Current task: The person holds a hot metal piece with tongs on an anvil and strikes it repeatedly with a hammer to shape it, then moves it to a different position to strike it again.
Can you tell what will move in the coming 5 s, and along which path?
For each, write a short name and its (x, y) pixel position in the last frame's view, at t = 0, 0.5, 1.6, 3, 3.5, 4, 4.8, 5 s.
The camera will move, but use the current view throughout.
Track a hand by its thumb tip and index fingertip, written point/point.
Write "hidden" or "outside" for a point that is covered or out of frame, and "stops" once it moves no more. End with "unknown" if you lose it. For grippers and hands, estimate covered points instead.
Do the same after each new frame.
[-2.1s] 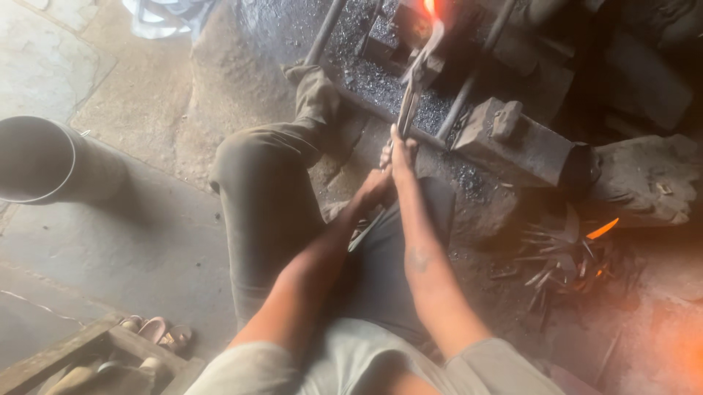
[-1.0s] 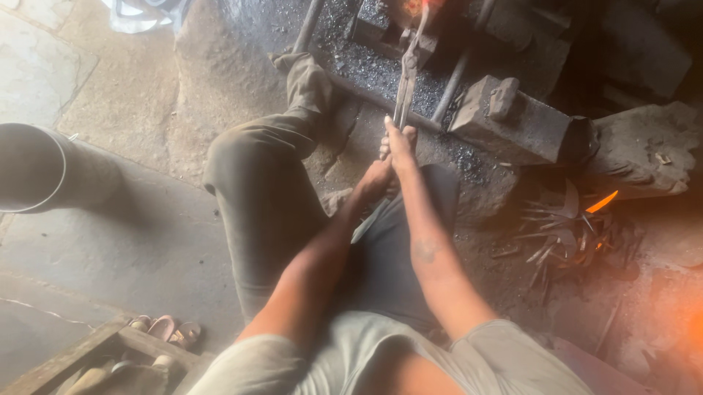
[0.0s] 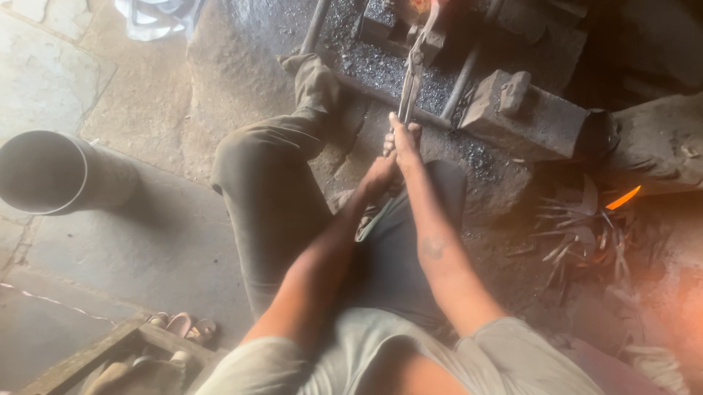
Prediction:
long metal tongs: (408, 99) (405, 97) (404, 98) (402, 97) (402, 104) (399, 97) (394, 90) (397, 96)
sickle blade with red-hot tang: (433, 11) (434, 25) (433, 22) (431, 14) (422, 1) (426, 20) (425, 16) (429, 22)
left hand: (396, 147)/(398, 170) (397, 146)/(392, 157) (393, 142)/(388, 152) (392, 144)/(387, 158) (392, 148)/(397, 168) (392, 147)/(386, 155) (382, 139)/(379, 150) (383, 149)/(379, 160)
right hand: (391, 113)/(395, 128) (405, 101)/(403, 118) (405, 102)/(396, 114) (398, 104)/(389, 115) (387, 120)/(392, 128) (398, 105)/(388, 114) (392, 97)/(383, 106) (393, 107)/(384, 116)

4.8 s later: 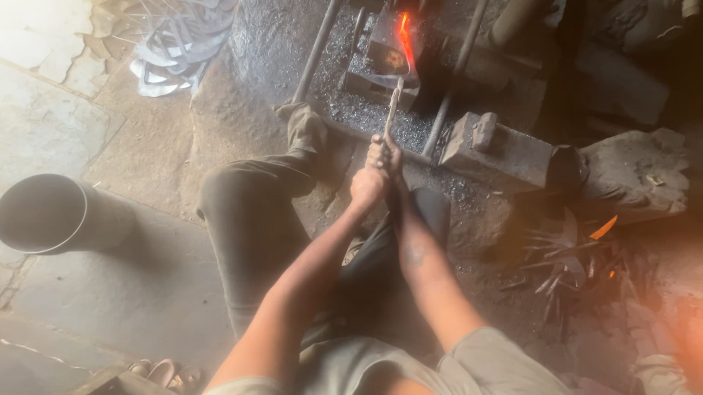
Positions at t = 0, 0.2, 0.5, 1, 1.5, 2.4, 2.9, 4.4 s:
long metal tongs: (388, 125) (391, 130) (397, 133) (397, 138) (396, 144) (394, 134) (396, 144) (398, 143)
sickle blade with red-hot tang: (411, 63) (415, 67) (409, 51) (415, 74) (410, 63) (414, 69) (411, 61) (418, 82)
left hand: (380, 168)/(377, 179) (381, 178)/(377, 189) (392, 178)/(397, 196) (391, 185)/(389, 200) (388, 186)/(394, 206) (388, 185)/(387, 196) (390, 183)/(395, 204) (394, 184)/(389, 193)
right hand: (387, 131)/(379, 139) (388, 140)/(380, 148) (385, 147)/(390, 157) (390, 148)/(387, 158) (382, 157)/(384, 168) (391, 147)/(385, 158) (382, 158)/(386, 168) (397, 149)/(384, 153)

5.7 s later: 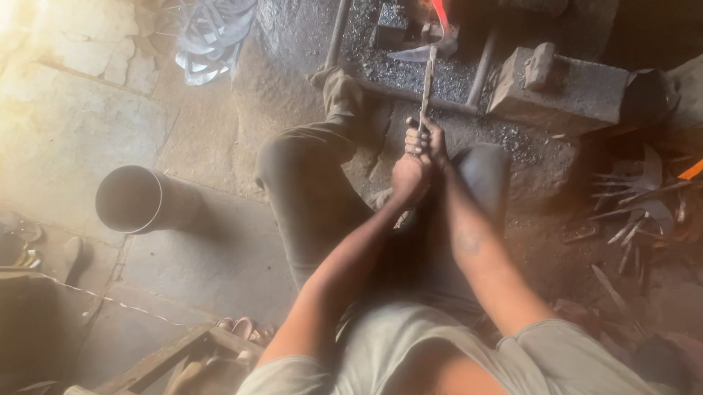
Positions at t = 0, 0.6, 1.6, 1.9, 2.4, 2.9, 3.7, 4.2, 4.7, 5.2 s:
long metal tongs: (425, 102) (425, 114) (423, 115) (423, 115) (428, 111) (430, 95) (430, 68) (427, 69) (428, 71) (430, 82)
sickle blade with red-hot tang: (445, 27) (438, 27) (431, 57) (429, 66) (434, 51) (438, 37) (411, 5) (411, 9) (408, 6) (413, 17)
left hand: (423, 155)/(423, 166) (425, 155)/(433, 173) (419, 157)/(424, 180) (424, 165)/(422, 176) (431, 155)/(429, 176) (435, 146)/(432, 152) (432, 120)/(435, 128) (429, 119)/(434, 125) (430, 119)/(433, 129) (432, 134)/(435, 143)
right hand: (422, 113)/(411, 123) (411, 126)/(412, 135) (409, 130)/(413, 142) (423, 125)/(414, 135) (418, 125)/(420, 134) (418, 104)/(421, 115) (426, 91)/(426, 102) (425, 88)/(426, 98) (426, 94)/(426, 102) (428, 110)/(427, 117)

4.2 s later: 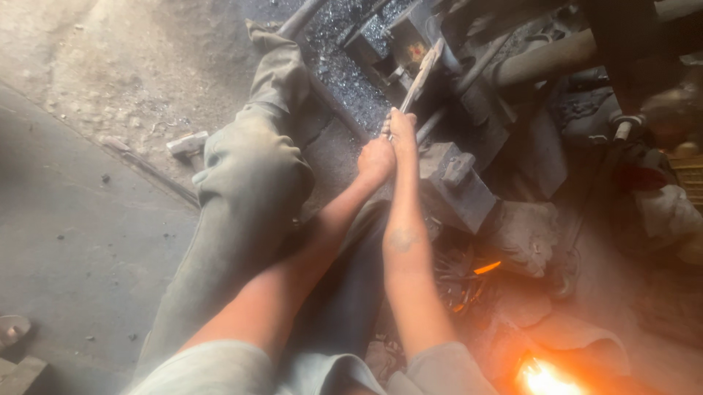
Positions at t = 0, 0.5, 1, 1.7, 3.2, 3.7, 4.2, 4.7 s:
long metal tongs: (411, 94) (410, 97) (405, 108) (382, 144) (376, 142) (366, 155) (340, 89) (384, 73)
sickle blade with red-hot tang: (435, 27) (434, 21) (432, 37) (416, 73) hidden (420, 104) outside hidden
left hand: (388, 145)/(386, 151) (389, 146)/(384, 154) (382, 161)/(377, 168) (357, 201)/(353, 206) (332, 198)/(323, 195) (322, 223)/(313, 216) (335, 262)/(331, 256) (335, 277)/(326, 268)
right hand: (394, 107)/(390, 117) (390, 111)/(386, 120) (383, 128)/(379, 135) (363, 153)/(355, 167) (356, 143)/(354, 161) (343, 159)/(344, 179) (325, 111)/(327, 132) (384, 104)/(383, 109)

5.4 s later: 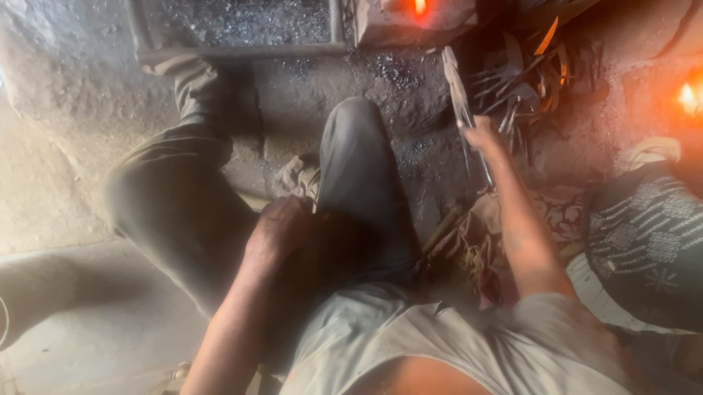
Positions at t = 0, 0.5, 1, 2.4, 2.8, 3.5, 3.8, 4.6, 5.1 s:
long metal tongs: (462, 110) (450, 100) (448, 93) (365, 6) (299, 5) (293, 18) outside outside outside
sickle blade with bright orange tang: (421, 10) (421, 10) (421, 10) outside outside outside outside outside outside
left hand: (326, 218)/(307, 218) (325, 216)/(301, 216) (322, 218)/(307, 218) (360, 66)/(359, 81) (326, 54)/(339, 82) (327, 66)/(343, 75) (329, 70)/(322, 77) (278, 57)/(287, 73) (278, 64)/(288, 75)
right hand: (460, 125)/(463, 131) (444, 111)/(443, 113) (443, 109)/(442, 112) (351, 25)/(357, 48) (298, 17)/(299, 34) (293, 40)/(303, 48) (288, 28)/(292, 35) outside/(275, 19) outside/(271, 23)

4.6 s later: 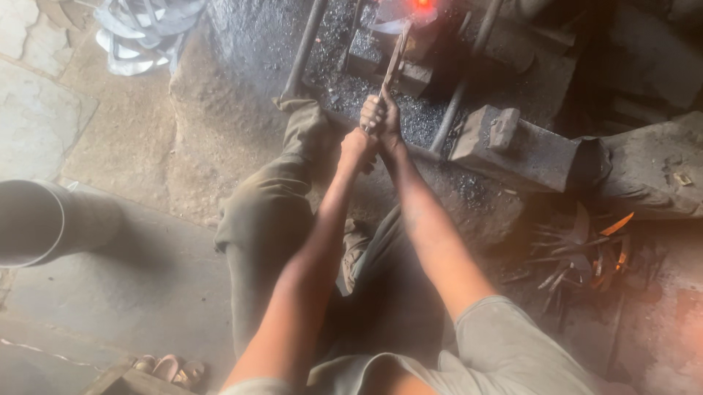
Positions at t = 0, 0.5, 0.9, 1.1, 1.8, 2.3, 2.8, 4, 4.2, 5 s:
long metal tongs: (387, 83) (383, 84) (384, 96) (382, 104) (384, 109) (386, 116) (392, 124) (381, 100) (381, 98) (391, 119)
sickle blade with bright orange tang: (423, 11) (416, 15) (420, 18) (420, 25) (418, 29) (420, 38) (415, 27) (420, 26) (417, 27) (417, 13)
left hand: (373, 136)/(372, 149) (370, 141)/(373, 152) (370, 149)/(368, 154) (370, 153)/(369, 159) (373, 164)/(370, 169) (372, 167)/(368, 168) (384, 179)/(388, 190) (365, 153)/(364, 165) (367, 151)/(364, 160) (376, 166)/(378, 189)
right hand: (386, 84)/(383, 104) (383, 88)/(378, 106) (383, 100)/(378, 120) (383, 104)/(378, 123) (388, 115)/(379, 133) (387, 121)/(380, 139) (379, 135)/(379, 155) (378, 105)/(372, 123) (379, 104)/(372, 120) (376, 131)/(377, 149)

